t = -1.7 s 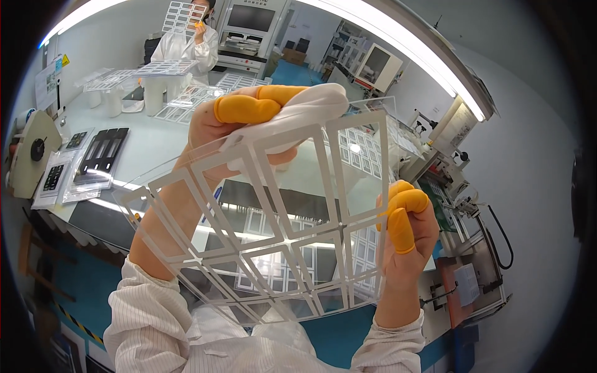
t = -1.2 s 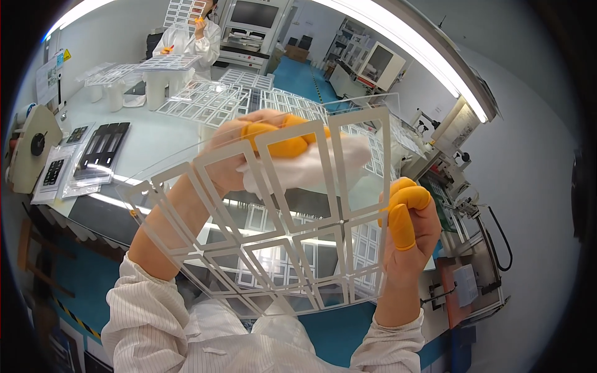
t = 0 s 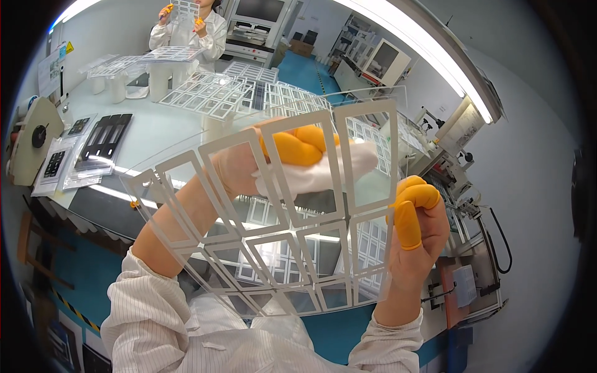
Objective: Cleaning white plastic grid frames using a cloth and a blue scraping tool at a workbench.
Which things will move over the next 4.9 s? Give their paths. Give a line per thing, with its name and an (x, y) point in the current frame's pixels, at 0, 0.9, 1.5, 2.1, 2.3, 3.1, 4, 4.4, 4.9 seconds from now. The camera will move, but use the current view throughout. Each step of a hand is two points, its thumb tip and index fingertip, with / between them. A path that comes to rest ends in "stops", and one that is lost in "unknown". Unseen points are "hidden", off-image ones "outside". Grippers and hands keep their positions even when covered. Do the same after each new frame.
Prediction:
clear sheet with white grid frames: (280, 224) (273, 234) (274, 230) (268, 228) (283, 201) (314, 179) (363, 169) (360, 174) (360, 187)
white cleaning cloth: (317, 173) (323, 181) (320, 164) (323, 198) (301, 175) (199, 161) (212, 174) (215, 126) (186, 117)
left hand: (282, 124)/(313, 135) (275, 157)/(310, 149) (270, 131)/(303, 125) (283, 172)/(309, 165) (275, 166)/(299, 165) (179, 151)/(205, 135) (186, 162)/(218, 143) (158, 85)/(230, 83) (155, 85)/(205, 34)
right hand: (405, 216)/(405, 193) (405, 226)/(409, 199) (407, 223)/(408, 198) (405, 225)/(407, 198) (421, 218)/(424, 192) (446, 210)/(453, 198) (472, 209)/(473, 191) (470, 210)/(470, 191) (466, 212)/(465, 193)

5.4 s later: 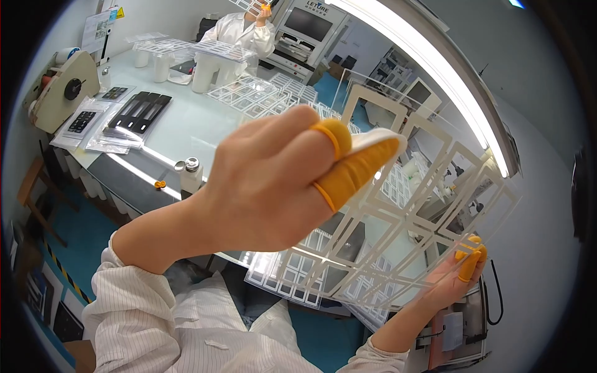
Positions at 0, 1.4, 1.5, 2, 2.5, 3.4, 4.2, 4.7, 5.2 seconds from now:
clear sheet with white grid frames: (396, 219) (410, 203) (410, 203) (404, 208) (404, 211) (400, 218) (400, 214) (403, 208) (434, 192)
white cleaning cloth: (373, 140) (349, 99) (354, 108) (354, 154) (342, 148) (344, 159) (324, 136) (306, 133) (291, 158)
left hand: (340, 174)/(371, 144) (315, 133)/(336, 104) (329, 138)/(343, 104) (341, 121)/(372, 105) (351, 125)/(364, 80) (326, 115)/(360, 103) (320, 104)/(342, 82) (292, 95)/(317, 85) (291, 121)/(311, 120)
right hand: (476, 261)/(479, 246) (485, 259)/(487, 243) (484, 260)/(487, 244) (477, 256)/(479, 241) (479, 265)/(484, 249) (477, 266)/(480, 250) (478, 270)/(481, 256) (481, 272)/(487, 253) (506, 254)/(502, 244)

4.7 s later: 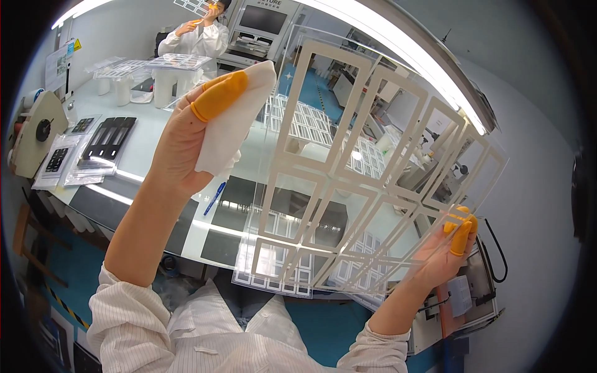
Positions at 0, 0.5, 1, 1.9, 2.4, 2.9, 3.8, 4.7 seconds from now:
clear sheet with white grid frames: (368, 182) (399, 159) (410, 155) (405, 152) (399, 148) (316, 136) (156, 147) (186, 144)
white cleaning cloth: (233, 126) (233, 154) (260, 207) (256, 197) (270, 226) (300, 236) (181, 241) (197, 221)
blue pen-like tool: (215, 199) (215, 199) (215, 199) (215, 199) (215, 199) (215, 199) (218, 206) (224, 264)
small blue cap: (221, 188) (221, 188) (221, 188) (221, 188) (221, 188) (221, 188) (217, 192) (203, 233)
left hand: (210, 94)/(237, 77) (224, 118)/(247, 113) (267, 187)/(281, 181) (265, 166)/(279, 143) (277, 198)/(290, 195) (324, 248)/(326, 238) (182, 226)/(184, 221) (189, 201)/(195, 204)
right hand: (467, 234)/(470, 213) (492, 211)/(485, 201) (495, 191)/(486, 183) (491, 177)/(481, 174) (496, 176)/(487, 170) (434, 134)/(425, 132) (214, 214)/(221, 215) (229, 272)/(233, 266)

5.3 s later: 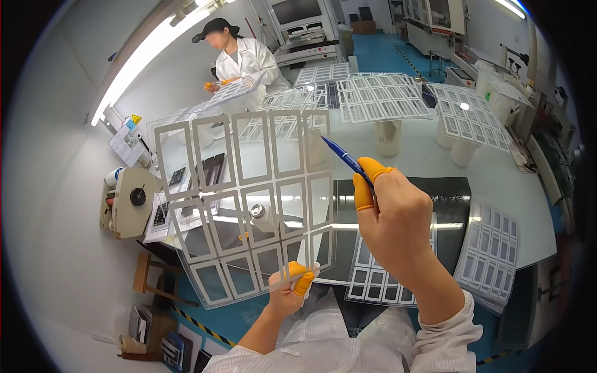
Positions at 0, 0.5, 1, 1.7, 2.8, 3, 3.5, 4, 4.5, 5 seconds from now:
clear sheet with white grid frames: (244, 200) (229, 192) (215, 183) (199, 193) (175, 210) (182, 202) (268, 104) hidden hidden hidden
white cleaning cloth: (308, 277) (289, 279) (241, 263) (255, 263) hidden hidden (227, 139) (239, 167) (239, 192) (241, 223)
blue pen-like tool: (353, 164) (341, 214) (316, 277) (311, 241) (331, 223) stops
small blue cap: hidden hidden (270, 260) (300, 234) (321, 213) stops
stack of white grid sheets: (294, 107) (294, 107) (294, 107) (294, 107) (280, 117) (271, 103) (296, 57) (287, 94) (290, 116) (288, 115)
left hand: (315, 274)/(312, 270) (290, 267)/(290, 261) (220, 238)/(232, 244) (247, 252)/(249, 246) (193, 267)/(192, 268) (192, 253)/(190, 257) (249, 137)/(248, 137) (267, 156)/(262, 158) (264, 244)/(260, 243) (243, 215)/(241, 213)
right hand: (361, 184)/(368, 172) (353, 236)/(362, 226) (331, 293)/(334, 281) (320, 251)/(318, 252) (307, 115)/(309, 117) (307, 100)/(308, 101) (336, 56)/(333, 55) (314, 96)/(316, 97) (311, 117)/(311, 124) (328, 197)/(333, 187)

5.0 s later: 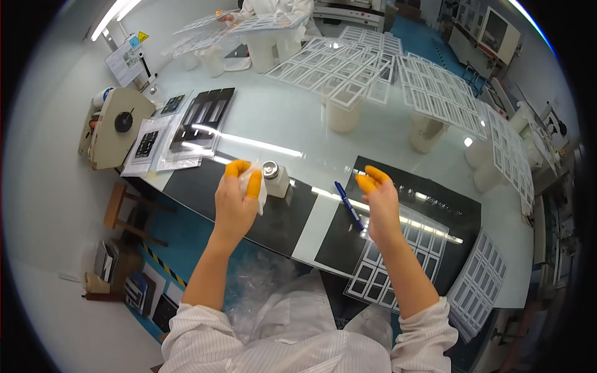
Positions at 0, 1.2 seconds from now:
white cleaning cloth: (254, 186) (300, 188)
clear sheet with white grid frames: (392, 259) (446, 285)
left hand: (258, 177)/(254, 172) (336, 292)/(346, 283)
right hand: (364, 181)/(368, 170) (433, 294)/(452, 282)

